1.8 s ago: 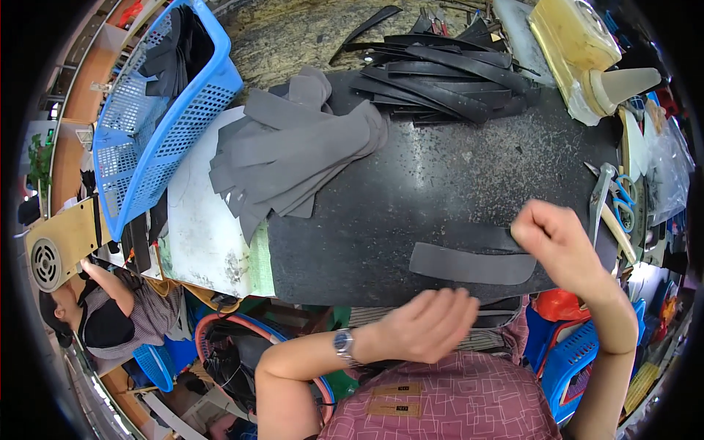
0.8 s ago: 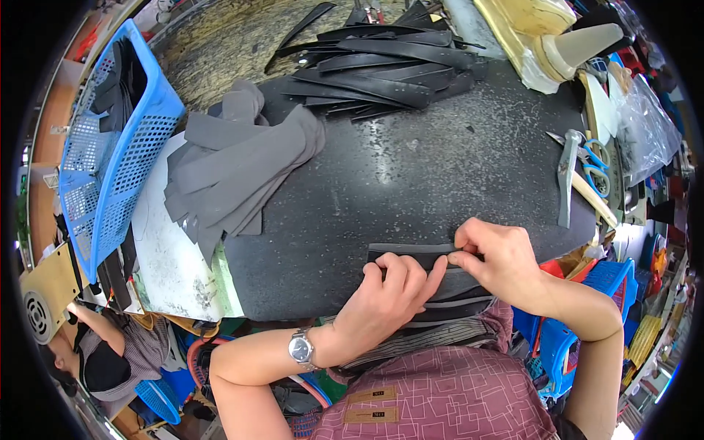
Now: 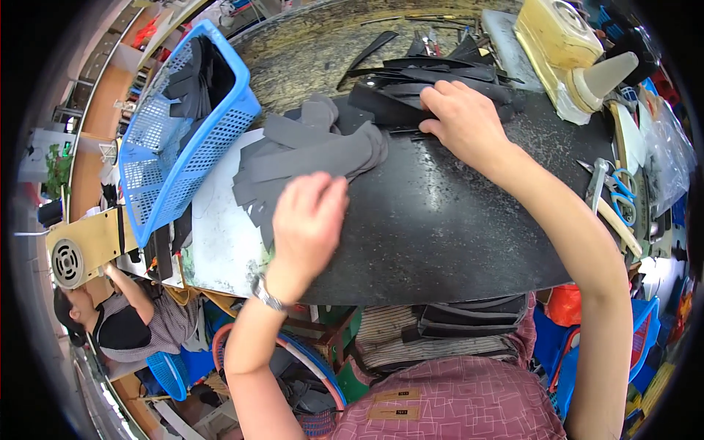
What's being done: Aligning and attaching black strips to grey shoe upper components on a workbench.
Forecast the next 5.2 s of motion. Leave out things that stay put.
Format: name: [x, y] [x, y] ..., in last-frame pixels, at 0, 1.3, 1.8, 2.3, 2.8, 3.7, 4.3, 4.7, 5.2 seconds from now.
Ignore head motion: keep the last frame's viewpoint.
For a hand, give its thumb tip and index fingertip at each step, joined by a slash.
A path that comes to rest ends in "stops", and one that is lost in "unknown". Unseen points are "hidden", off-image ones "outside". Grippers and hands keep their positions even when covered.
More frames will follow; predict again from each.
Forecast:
grey shoe upper piece: [310, 159] [457, 262] [456, 262] [463, 279] [459, 300] [476, 317] hidden hidden hidden
black strip: [407, 110] [456, 276] [456, 273] [461, 269] [459, 291] [477, 312] hidden hidden hidden
grey shoe upper piece: hidden [453, 238] [453, 238] [453, 238] [452, 233] [477, 214] [462, 256] [466, 260] [457, 252]
black strip: hidden [416, 120] [416, 120] [416, 120] [416, 120] [411, 115] [413, 158] [422, 203] [456, 264]
left hand: [346, 210]/[350, 194] [429, 311]/[426, 290] [435, 322]/[434, 281] [426, 313]/[446, 271] [413, 317]/[430, 304] [458, 276]/[465, 237] [445, 311]/[441, 276] [441, 316]/[442, 287] [435, 312]/[442, 289]
right hand: [425, 125]/[431, 109] [471, 276]/[470, 270] [468, 273]/[473, 268] [513, 258]/[534, 237] [453, 238]/[467, 204] [423, 128]/[434, 110] [465, 199]/[475, 182] [448, 218]/[443, 203] [467, 264]/[472, 262]

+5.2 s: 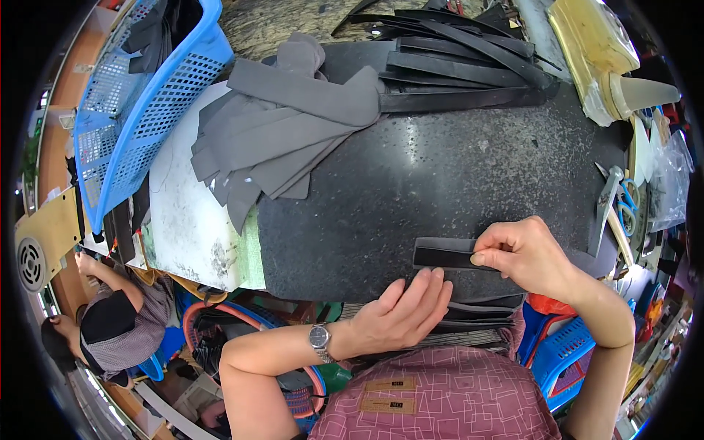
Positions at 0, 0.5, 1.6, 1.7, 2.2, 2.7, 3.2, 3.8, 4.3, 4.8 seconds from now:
grey shoe upper piece: [468, 245] [473, 245] [473, 321] hidden hidden hidden hidden hidden hidden hidden
black strip: [468, 260] [471, 258] [473, 314] hidden hidden hidden hidden hidden hidden hidden
grey shoe upper piece: [305, 93] [305, 93] [305, 93] [309, 96] [214, 119] [448, 269] [454, 251] [469, 250] [474, 309] [475, 312]
black strip: [462, 101] [462, 101] [440, 110] [426, 118] [324, 159] [484, 265] [454, 266] [473, 262] [475, 303] [475, 306]
black strip: hidden hidden hidden hidden hidden hidden hidden [488, 52] [478, 43] [329, 185]
left hand: [433, 307]/[444, 283] [446, 312]/[451, 270] [305, 149]/[329, 125] [279, 115]/[304, 89] [294, 120]/[303, 95] [436, 306]/[441, 291] [421, 309]/[433, 284] [435, 304]/[458, 256] [435, 329]/[453, 317] [309, 140]/[318, 126]
right hand: [475, 258]/[479, 255] [510, 253]/[515, 242] [450, 108]/[454, 99] [439, 124]/[435, 117] [351, 155]/[345, 144] [498, 259]/[494, 257] [463, 266]/[467, 261] [502, 258]/[527, 235] [480, 51]/[490, 40] [348, 182]/[348, 175]

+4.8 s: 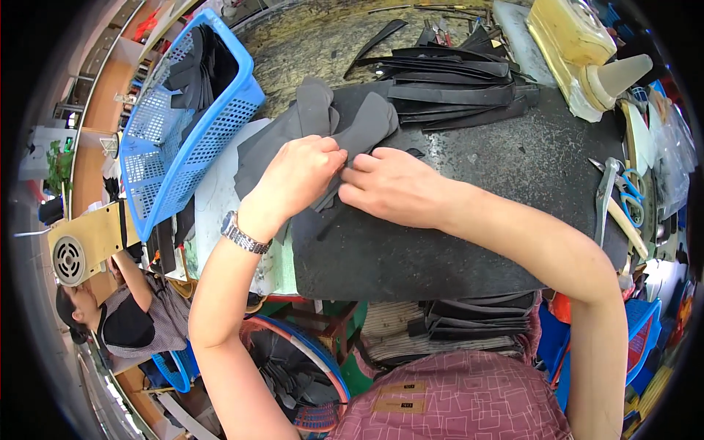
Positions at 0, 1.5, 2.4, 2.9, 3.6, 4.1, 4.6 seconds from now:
grey shoe upper piece: [350, 143] [476, 260] [488, 306] [479, 307] hidden hidden hidden
black strip: [347, 203] [476, 272] [489, 299] [479, 301] hidden hidden hidden
grey shoe upper piece: hidden [348, 148] [348, 148] [355, 144] [472, 260] [465, 252] [475, 253]
black strip: hidden hidden [446, 93] [364, 182] [441, 196] [465, 264] [482, 266]
left hand: [330, 169]/[337, 157] [452, 318]/[455, 279] [447, 312]/[460, 298] [348, 166]/[346, 157] [465, 296]/[467, 279] [441, 303]/[439, 282] [449, 312]/[467, 261]
right hand: [362, 201]/[361, 195] [496, 271]/[496, 263] [454, 105]/[460, 95] [390, 177]/[387, 170] [464, 197]/[466, 193] [476, 264]/[476, 260] [499, 267]/[507, 260]

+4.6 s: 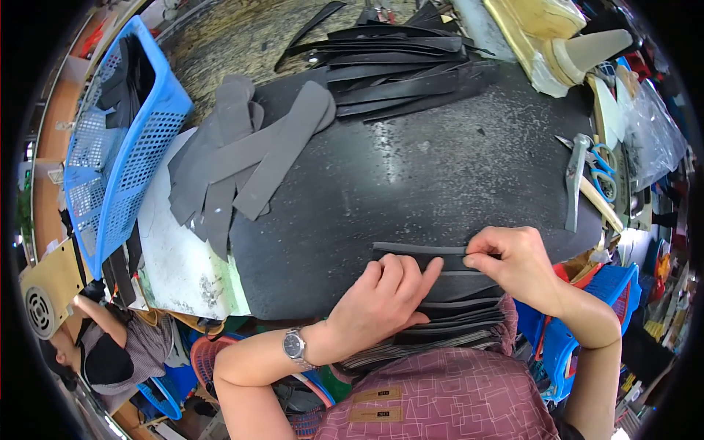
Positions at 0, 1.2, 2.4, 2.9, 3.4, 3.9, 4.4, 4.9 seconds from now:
grey shoe upper piece: [440, 250] [450, 309] hidden hidden hidden hidden hidden hidden
black strip: [449, 263] [449, 302] hidden hidden hidden hidden hidden hidden
grey shoe upper piece: [284, 148] [285, 135] [421, 256] [430, 258] [425, 254] [440, 245] [459, 317] hidden
black strip: hidden [404, 87] [373, 132] [444, 276] [428, 266] [443, 254] [459, 310] hidden
grey shoe upper piece: [259, 146] [259, 146] [259, 146] [259, 146] [259, 146] [259, 146] [259, 146] [442, 257]
black strip: hidden hidden [429, 113] [429, 113] [429, 113] [429, 113] [422, 111] [469, 230]
left hand: [418, 312]/[432, 260] [284, 151]/[283, 139] [397, 288]/[417, 265] [403, 310]/[402, 290] [415, 316]/[410, 283] [409, 298]/[424, 262] [350, 254]/[356, 236] [461, 321]/[459, 277]
right hand: [467, 261]/[475, 254] [409, 78]/[418, 75] [366, 148]/[343, 124] [456, 275]/[457, 267] [437, 265]/[442, 256] [492, 227]/[521, 196] [426, 117]/[439, 102] [484, 236]/[483, 227]

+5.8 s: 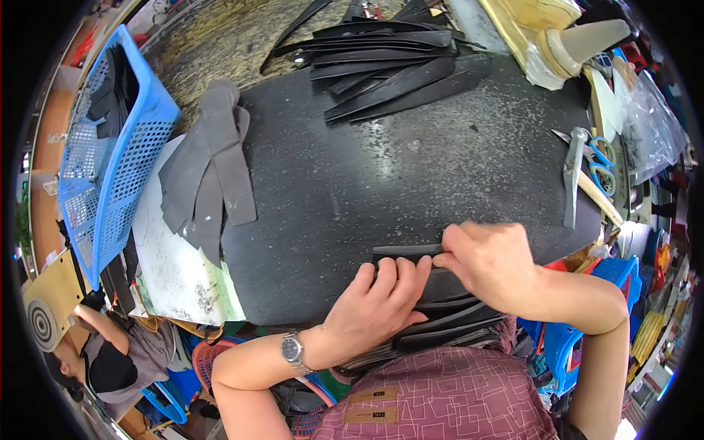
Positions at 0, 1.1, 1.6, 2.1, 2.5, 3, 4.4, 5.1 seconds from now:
grey shoe upper piece: [429, 249] [436, 315] hidden hidden hidden hidden hidden hidden
black strip: [431, 257] [434, 309] hidden hidden hidden hidden hidden hidden
grey shoe upper piece: [228, 152] [218, 146] [442, 274] [429, 269] [431, 265] [426, 260] hidden hidden
black strip: [391, 92] [350, 83] [400, 193] [436, 291] [432, 280] [425, 272] hidden hidden
grey shoe upper piece: hidden hidden hidden [467, 244] [467, 244] [467, 244] [448, 255] [444, 311]
left hand: [414, 312]/[420, 261] [231, 174]/[222, 161] [404, 294]/[425, 263] [418, 332]/[413, 303] [408, 326]/[412, 304] [417, 317]/[417, 282] [445, 306]/[465, 255] [385, 297]/[393, 281]
right hand: [440, 261]/[462, 245] [370, 99]/[363, 82] [243, 159]/[244, 146] [449, 294]/[448, 284] [440, 275]/[442, 268] [434, 276]/[448, 258] [482, 251]/[490, 218] [393, 95]/[391, 81]

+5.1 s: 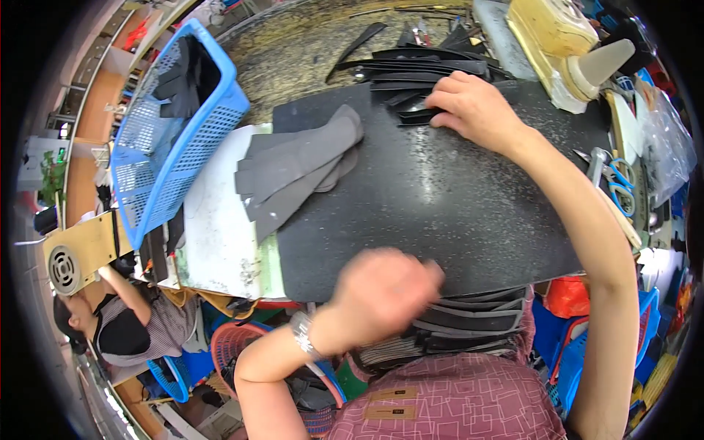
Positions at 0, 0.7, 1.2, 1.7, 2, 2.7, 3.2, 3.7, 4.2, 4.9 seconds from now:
grey shoe upper piece: [308, 154] [392, 137] [447, 252] [432, 246] [454, 246] [468, 298] [465, 313] [465, 313] hidden hidden
black strip: [435, 107] [449, 190] [454, 269] [432, 257] [459, 255] [469, 288] [465, 306] [465, 306] hidden hidden
grey shoe upper piece: hidden hidden [305, 154] [305, 154] [305, 154] [305, 154] [309, 144] [278, 126] [460, 261] [454, 253]
black strip: hidden [454, 118] [454, 118] [454, 118] [454, 118] [454, 118] [357, 199] [414, 217] [477, 238] [453, 263]
left hand: [417, 287]/[426, 271] [349, 242]/[357, 212] [434, 311]/[428, 285] [442, 315]/[434, 277] [443, 314]/[451, 256] [440, 316]/[467, 297] [302, 163]/[303, 151] [256, 152]/[257, 145] [463, 306]/[464, 287] [441, 314]/[441, 281]
right hand: [439, 114]/[437, 102] [341, 196]/[335, 182] [460, 268]/[461, 261] [444, 258]/[451, 250] [487, 250]/[493, 243] [477, 147]/[492, 131] [386, 182]/[379, 172] [349, 195]/[340, 187] [490, 240]/[487, 238] [470, 268]/[473, 260]

